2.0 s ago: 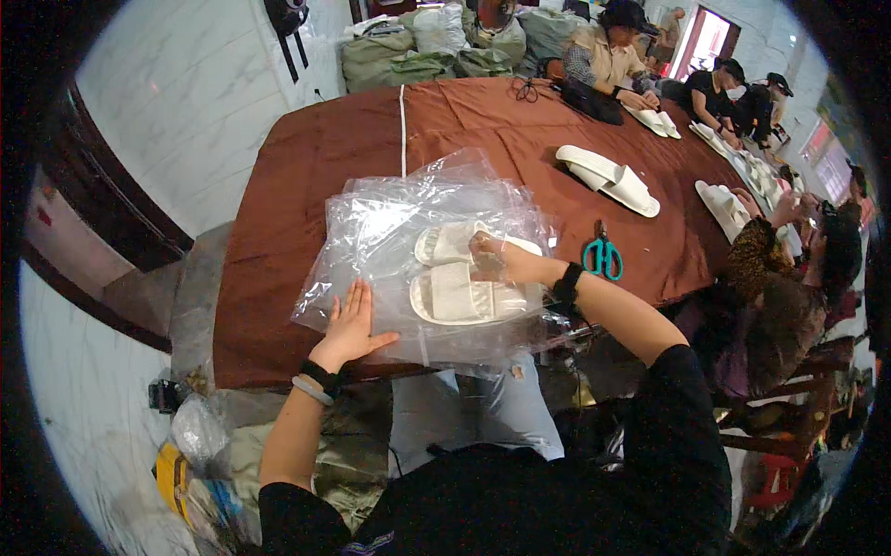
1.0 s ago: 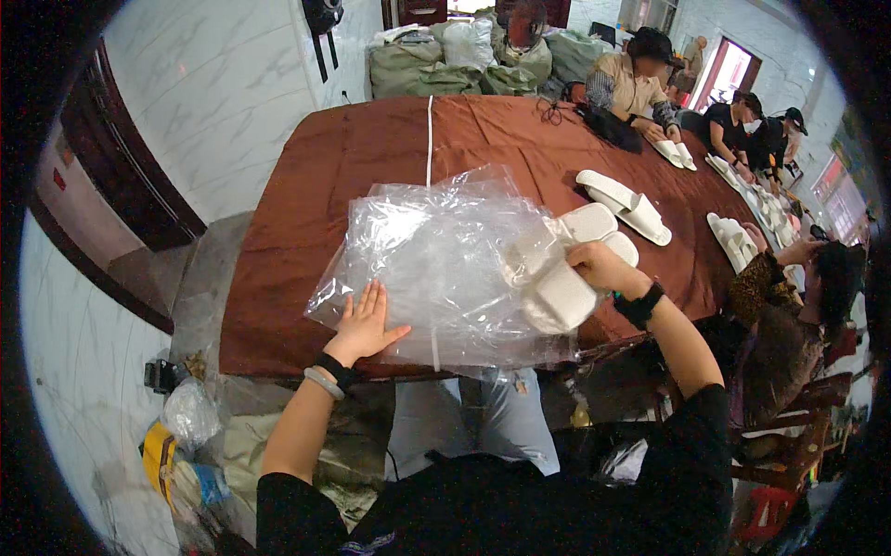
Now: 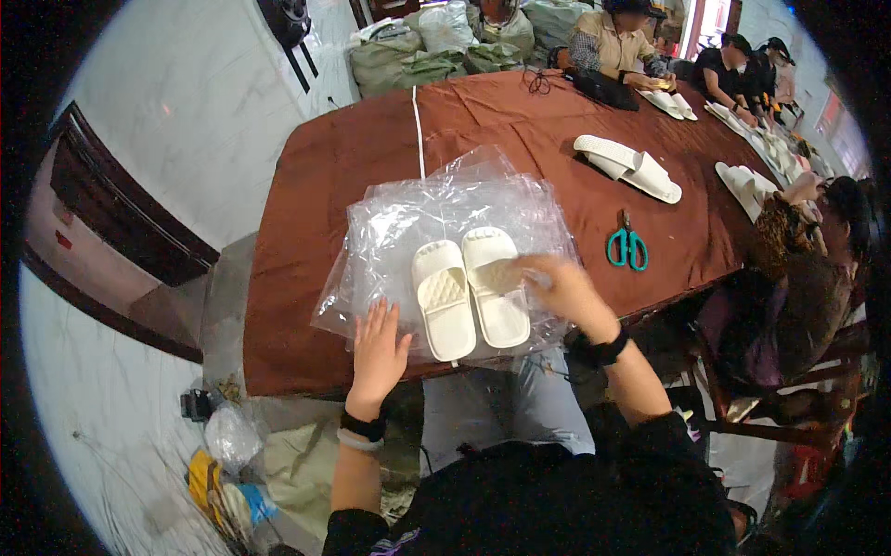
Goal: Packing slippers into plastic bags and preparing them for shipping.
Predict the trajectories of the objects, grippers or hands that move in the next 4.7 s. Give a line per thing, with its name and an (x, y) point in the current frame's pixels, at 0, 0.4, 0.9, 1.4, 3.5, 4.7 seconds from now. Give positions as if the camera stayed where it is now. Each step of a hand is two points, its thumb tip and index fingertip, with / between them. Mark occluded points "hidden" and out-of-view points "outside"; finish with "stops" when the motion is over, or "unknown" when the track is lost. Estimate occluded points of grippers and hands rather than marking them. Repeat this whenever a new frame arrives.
white slipper: (444, 299) (444, 299) (444, 299) (444, 299) (440, 309) (429, 269)
white slipper: (496, 286) (500, 284) (500, 284) (500, 284) (491, 243) (461, 315)
teal-handled scissors: (626, 242) (627, 246) (632, 269) (493, 281) (624, 242) (624, 242)
left hand: (406, 337)/(395, 306) (449, 271)/(444, 245) (450, 232)/(446, 230) (439, 236)/(437, 236) (419, 298)/(403, 265) (394, 285)/(388, 268)
right hand: (533, 284)/(524, 268) (629, 257)/(643, 242) (630, 278)/(634, 261) (509, 255)/(481, 286) (525, 244)/(513, 230) (495, 276)/(487, 274)

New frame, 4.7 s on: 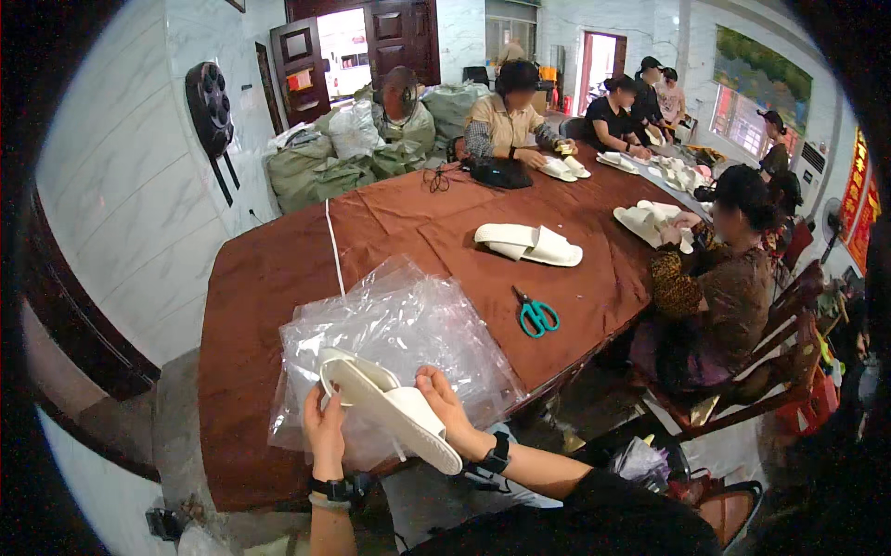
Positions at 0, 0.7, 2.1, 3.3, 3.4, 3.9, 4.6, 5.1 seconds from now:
white slipper: (359, 378) (424, 368) (588, 256) stops
white slipper: (394, 414) (429, 360) (591, 252) stops
clear plastic bag: hidden hidden hidden hidden hidden hidden outside (281, 477)
clear plastic bag: hidden hidden hidden hidden hidden hidden outside (184, 386)
left hand: (331, 397)/(323, 382) (408, 430)/(386, 397) (385, 505)/(389, 501) (345, 548)/(343, 550) (374, 510)/(370, 508) (398, 513)/(394, 505) outside (137, 464)/(126, 451)
right hand: (418, 375)/(411, 374) (434, 345)/(434, 333) (456, 412)/(438, 377) (511, 434)/(491, 412) (500, 448)/(484, 421) (476, 459)/(461, 433) (461, 441)/(446, 414) (462, 427)/(448, 395)

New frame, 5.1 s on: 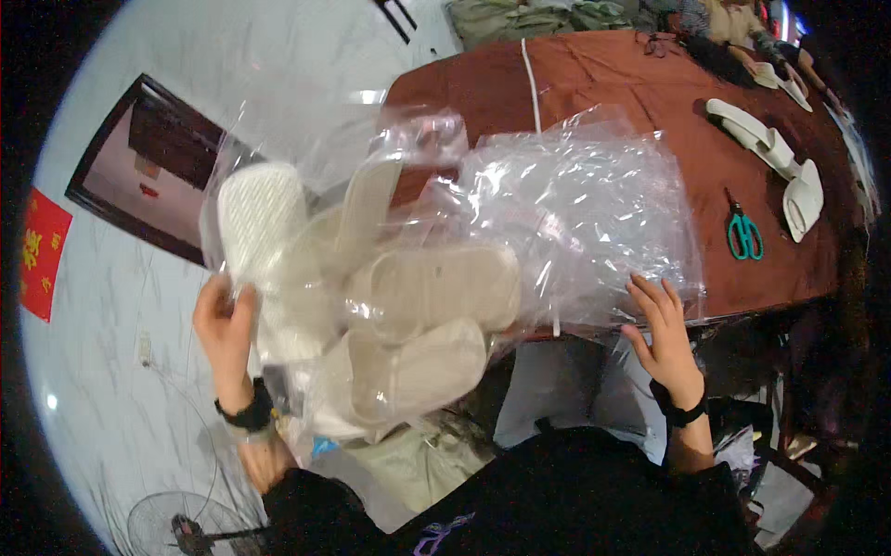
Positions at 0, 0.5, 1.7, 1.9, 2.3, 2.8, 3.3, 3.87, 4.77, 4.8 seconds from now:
white slipper: (401, 373) (567, 212) (575, 294) (575, 294) (575, 294) (575, 294) (575, 294) (579, 318) (627, 298) (627, 295)
white slipper: (433, 288) (560, 165) (593, 223) (593, 223) (593, 223) (593, 223) (593, 223) (592, 241) (649, 229) (647, 223)
white slipper: (271, 257) (444, 100) (562, 185) stops
white slipper: (348, 229) (492, 109) (559, 153) stops
clear plastic bag: (411, 320) (560, 198) (577, 256) (581, 257) (574, 254) (580, 276) (575, 276) (568, 263) (589, 269) (590, 268)
clear plastic bag: (320, 208) (474, 93) (565, 171) stops
left hand: (243, 294)/(234, 281) (433, 87)/(423, 73) (504, 282)/(500, 245) (518, 287)/(504, 248) (501, 286)/(477, 254) (478, 281)/(472, 270) (463, 274)/(457, 247) (489, 275)/(482, 255) (518, 282)/(497, 246) (518, 282)/(497, 246)
right hand: (630, 327)/(634, 284) (651, 318)/(668, 270) (668, 284)/(666, 274) (659, 298)/(665, 274) (651, 283)/(629, 238) (640, 298)/(630, 287) (618, 306)/(603, 290) (563, 292)/(543, 279) (650, 292)/(622, 276) (648, 285)/(621, 269)

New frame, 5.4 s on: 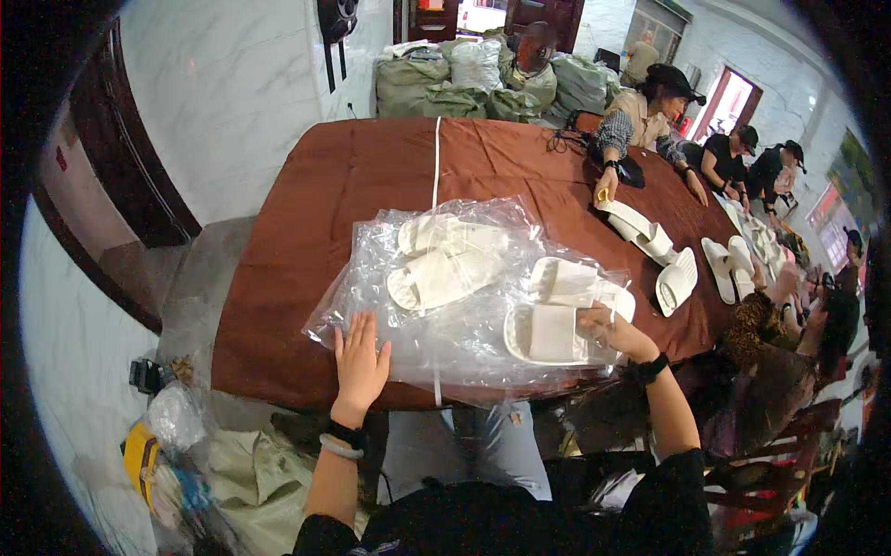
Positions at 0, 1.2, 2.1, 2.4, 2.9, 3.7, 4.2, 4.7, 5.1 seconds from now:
teal-handled scissors: (615, 313) (615, 313) (613, 307) (610, 323) (598, 369) (505, 391) (613, 322) (603, 315) (599, 323)
white slipper: (560, 335) (624, 286) (467, 342) (461, 338) (457, 335) (458, 342) (458, 342) (458, 342) (452, 348)
white slipper: (582, 289) (661, 258) (501, 326) stops
clear plastic bag: (480, 327) (463, 333) stops
left hand: (386, 345)/(373, 318) (399, 342)/(375, 314) (460, 357)/(458, 330) (477, 364)/(476, 349) (477, 367)/(469, 360) (447, 396)/(445, 391) (346, 455)/(339, 442) (374, 325)/(375, 309) (420, 349)/(392, 304)
right hand: (580, 327)/(571, 324) (654, 276)/(646, 280) (604, 322)/(613, 303) (605, 337)/(623, 320) (602, 373)/(599, 355) (504, 395)/(493, 389) (616, 329)/(624, 308) (605, 326)/(610, 307) (601, 330)/(604, 312)

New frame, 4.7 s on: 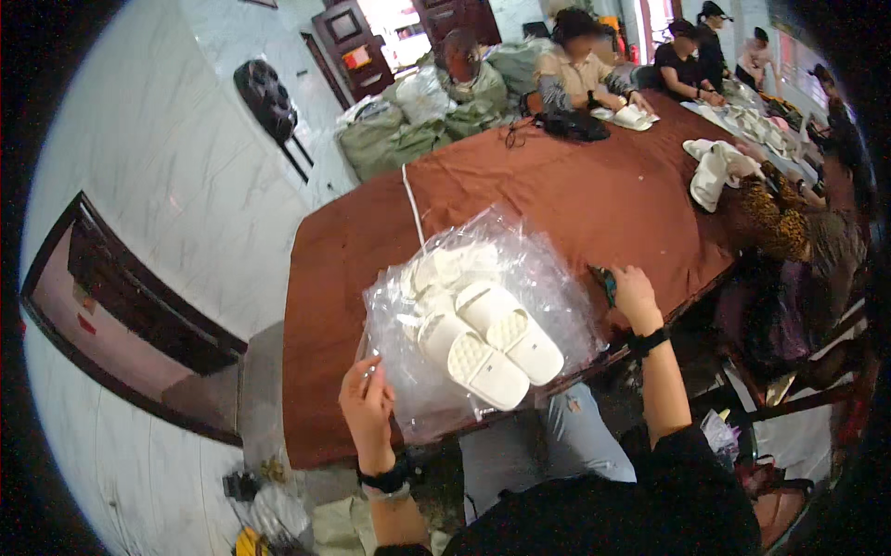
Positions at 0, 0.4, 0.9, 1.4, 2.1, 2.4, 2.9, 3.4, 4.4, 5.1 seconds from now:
white slipper: (472, 361) (469, 371) (470, 372) (449, 391) (417, 365) (467, 326) (654, 230) stops
white slipper: (510, 332) (510, 332) (504, 333) (513, 376) (466, 389) (472, 318) (644, 229) stops
white slipper: (432, 303) (432, 303) (432, 303) (432, 303) (432, 303) (432, 303) (432, 303) (423, 304) (472, 347) (472, 348)
white slipper: (450, 267) (450, 267) (450, 267) (450, 267) (450, 267) (450, 267) (450, 267) (423, 260) (470, 299) (459, 303)
clear plastic bag: (457, 282) (457, 282) (457, 282) (457, 282) (457, 282) (457, 282) (457, 282) (435, 279) (459, 319) (467, 325)
left hand: (387, 378)/(385, 364) (446, 383)/(410, 354) (448, 386)/(412, 357) (426, 382)/(400, 365) (429, 389)/(407, 366) (459, 395)/(438, 366) (476, 395)/(459, 372) (480, 394)/(462, 368) (369, 337)/(371, 327) (434, 365)/(419, 348)
right hand: (615, 290)/(612, 269) (611, 296)/(607, 277) (483, 335)/(473, 315) (558, 333)/(518, 325) (468, 358)/(463, 354) (490, 324)/(478, 319) (518, 210)/(518, 199) (430, 216)/(424, 214) (508, 265)/(493, 242) (512, 307)/(516, 282)

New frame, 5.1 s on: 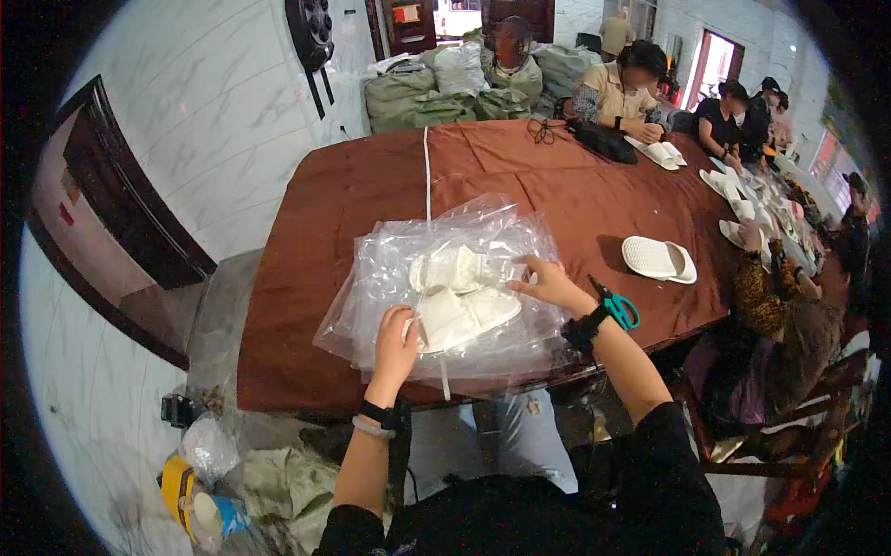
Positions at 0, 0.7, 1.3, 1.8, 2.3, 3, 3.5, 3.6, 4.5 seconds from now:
white slipper: (464, 318) (458, 314) (454, 317) (444, 321) (444, 321) (459, 330) (471, 350) (464, 343) (516, 328)
white slipper: (462, 270) (458, 270) (460, 272) (452, 275) (452, 275) (465, 290) (473, 294) (466, 292) (527, 277)
clear plastic bag: (459, 295) (460, 294) (463, 301) (458, 304) (458, 305) (463, 307) (474, 316) (465, 312) (438, 309)
left hand: (419, 326)/(409, 304) (394, 339)/(386, 325) (380, 348)/(373, 330) (374, 341)/(364, 320) (416, 342)/(399, 318) (406, 321)/(394, 309) (395, 303)/(396, 299) (392, 292)/(396, 297) (329, 299)/(341, 303)
right hand: (511, 290)/(520, 267) (521, 244)/(528, 221) (562, 304)/(568, 307) (574, 320)/(560, 326) (459, 322)/(442, 311) (470, 316)/(452, 309) (498, 336)/(480, 328) (488, 331)/(477, 327) (543, 314)/(542, 317)

